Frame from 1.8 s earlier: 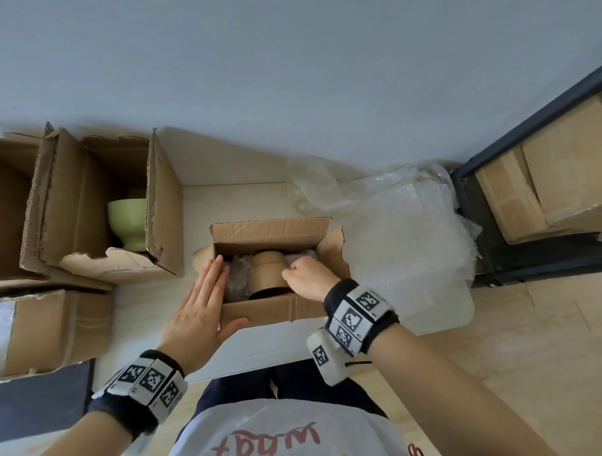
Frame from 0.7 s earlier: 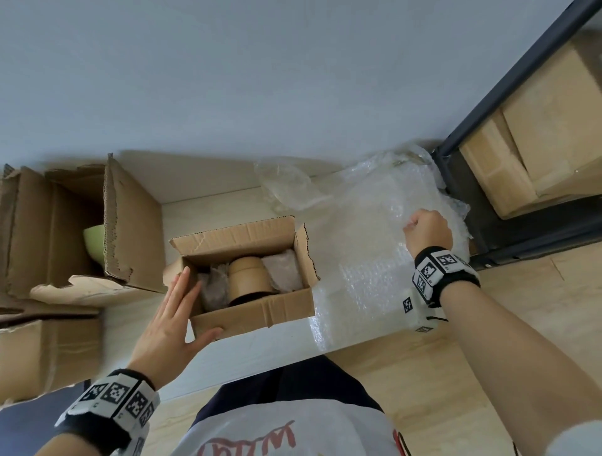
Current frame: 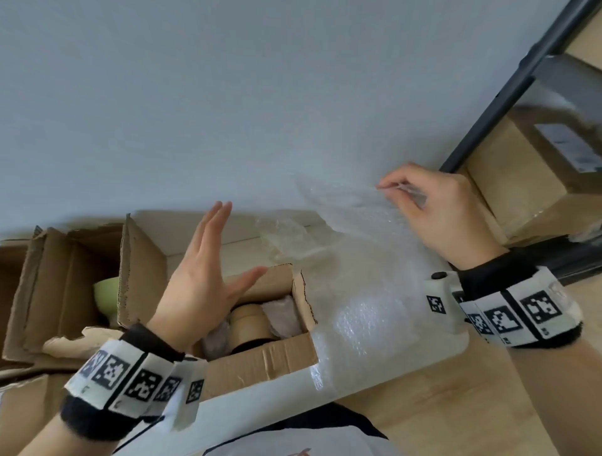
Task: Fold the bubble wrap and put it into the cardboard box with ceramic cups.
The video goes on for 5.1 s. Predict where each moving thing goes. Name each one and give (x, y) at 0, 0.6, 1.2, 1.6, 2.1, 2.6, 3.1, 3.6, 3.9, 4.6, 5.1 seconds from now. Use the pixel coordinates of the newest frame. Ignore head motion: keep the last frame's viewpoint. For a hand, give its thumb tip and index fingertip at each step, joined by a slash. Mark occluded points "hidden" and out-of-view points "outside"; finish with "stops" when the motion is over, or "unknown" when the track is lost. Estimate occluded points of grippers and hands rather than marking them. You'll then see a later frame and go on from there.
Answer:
bubble wrap sheet: (362, 216) (251, 231) (229, 261) (245, 254) (237, 258) (272, 288) (268, 292) (262, 309) (267, 310) (274, 317) (274, 317)
left hand: (264, 271)/(230, 201) (198, 197)/(201, 191) (199, 220)/(233, 208) (219, 261)/(214, 257) (243, 303)/(257, 275) (215, 351)/(195, 311) (214, 357)/(189, 310) (214, 357)/(187, 310) (215, 360)/(188, 310) (219, 359)/(199, 323) (219, 364)/(201, 333)
right hand: (387, 190)/(379, 187) (329, 203)/(318, 199) (256, 258)/(237, 204) (253, 226)/(264, 230) (257, 255)/(252, 250) (292, 303)/(290, 313) (274, 315)/(272, 319) (268, 324)/(259, 296) (274, 322)/(265, 298) (267, 304)/(265, 293) (354, 339)/(358, 305)

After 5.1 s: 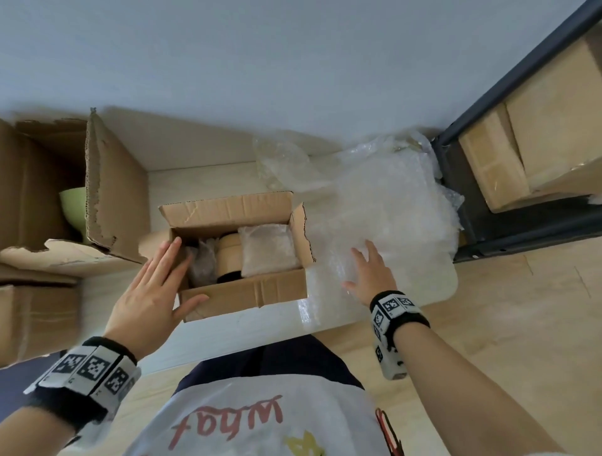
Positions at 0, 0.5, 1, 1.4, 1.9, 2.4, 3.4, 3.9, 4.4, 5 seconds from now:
bubble wrap sheet: (353, 263) (346, 259) (372, 155) (322, 96) (266, 115) (217, 151) (210, 143) (183, 164) (176, 205) (203, 240)
left hand: (207, 295)/(188, 262) (201, 298)/(176, 244) (205, 293)/(186, 236) (315, 190)/(262, 120) (224, 117)/(248, 75) (136, 101)/(68, 29) (137, 119)/(147, 96) (108, 163)/(2, 41) (137, 221)/(112, 176) (151, 287)/(160, 283)
right hand: (346, 280)/(354, 248) (364, 249)/(360, 248) (422, 179)/(417, 179) (378, 119)/(378, 116) (331, 118)/(344, 105) (300, 129)/(297, 101) (263, 144)/(252, 142) (234, 172)/(240, 120) (228, 208)/(218, 190) (256, 266)/(248, 266)

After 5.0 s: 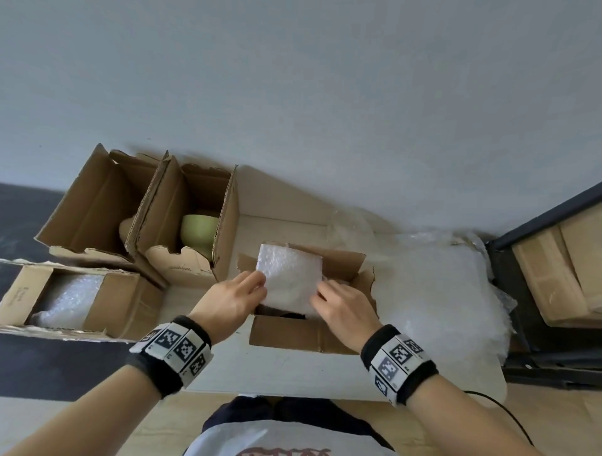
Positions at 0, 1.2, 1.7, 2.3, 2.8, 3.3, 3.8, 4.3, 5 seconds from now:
bubble wrap sheet: (289, 279) (292, 295) (298, 295) stops
bubble wrap sheet: hidden hidden hidden (441, 301) (438, 303) (458, 249) (364, 250) (325, 237) (307, 236)
left hand: (241, 307)/(253, 305) (280, 305)/(271, 308) (283, 308)/(267, 314) (298, 323)/(297, 315) (296, 322)/(295, 316) (327, 272)/(343, 257) (356, 210)/(395, 188) (334, 198)/(350, 183) (285, 194)/(326, 193)
right hand: (326, 314)/(321, 312) (315, 305)/(300, 285) (336, 299)/(318, 288) (424, 327)/(443, 304) (441, 316)/(443, 317) (480, 264)/(474, 261) (406, 253)/(398, 232) (410, 234)/(388, 225) (368, 231)/(353, 231)

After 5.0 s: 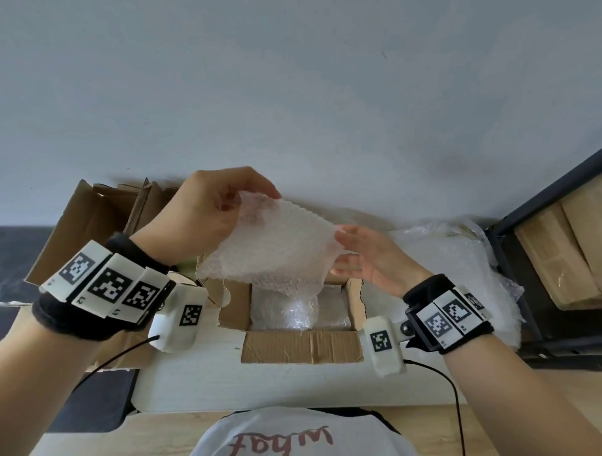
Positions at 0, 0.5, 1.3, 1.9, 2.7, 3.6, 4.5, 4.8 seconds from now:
bubble wrap sheet: (275, 246) (278, 240) (295, 282) (300, 299) (297, 308) stops
left hand: (238, 208)/(275, 203) (229, 206)/(266, 210) (233, 311)/(244, 314) (258, 326)/(279, 305) (266, 321)/(276, 295) (278, 328)/(272, 331) (310, 340)/(311, 327) (306, 331)/(313, 320)
right hand: (336, 233)/(327, 235) (335, 232)/(340, 191) (342, 303)/(340, 302) (333, 307)/(316, 290) (327, 318)/(320, 290) (349, 317)/(344, 320) (440, 319)/(437, 307) (447, 306)/(443, 309)

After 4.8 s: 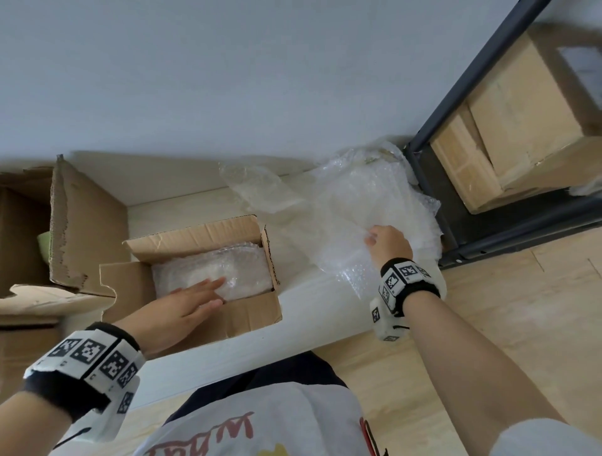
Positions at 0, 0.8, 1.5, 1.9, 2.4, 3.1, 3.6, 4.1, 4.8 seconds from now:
bubble wrap sheet: (348, 221) (321, 149) (211, 185) (195, 205) (171, 196) (208, 288) (211, 279) stops
left hand: (220, 303)/(233, 287) (196, 173)/(190, 126) (137, 176)/(162, 182) (82, 169)/(94, 160) (66, 207)/(62, 194) (134, 281)/(145, 270) (151, 276)/(164, 262) (197, 286)/(195, 254) (178, 292)/(188, 269)
right hand: (373, 235)/(370, 239) (348, 178)/(331, 165) (308, 141)/(263, 165) (264, 172)/(266, 142) (248, 184)/(249, 176) (243, 246)/(237, 246) (254, 261)/(247, 251) (230, 286)/(235, 250) (232, 266)/(235, 247)

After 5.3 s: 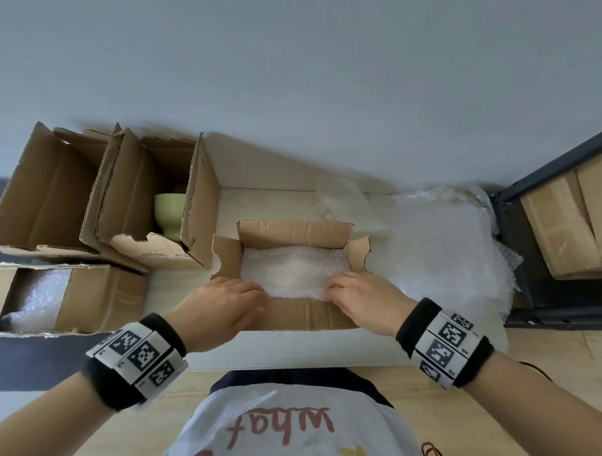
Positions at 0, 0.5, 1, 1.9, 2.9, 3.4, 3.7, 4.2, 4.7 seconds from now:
small cardboard box: (293, 275) (293, 275) (293, 275) (293, 275) (293, 275) (296, 275) (297, 275) (297, 264) (295, 263)
left hand: (262, 307)/(270, 296) (273, 294)/(258, 304) (274, 296)/(253, 307) (275, 279)/(279, 258) (196, 289)/(206, 273) (222, 316)/(238, 269) (240, 327)/(244, 274) (243, 292)/(244, 279) (248, 294)/(252, 217)
right hand: (332, 296)/(317, 293) (343, 278)/(337, 292) (348, 293)/(342, 305) (310, 281)/(323, 261) (379, 281)/(360, 251) (364, 308)/(341, 268) (343, 327)/(339, 270) (337, 293)/(340, 256) (335, 295)/(352, 221)

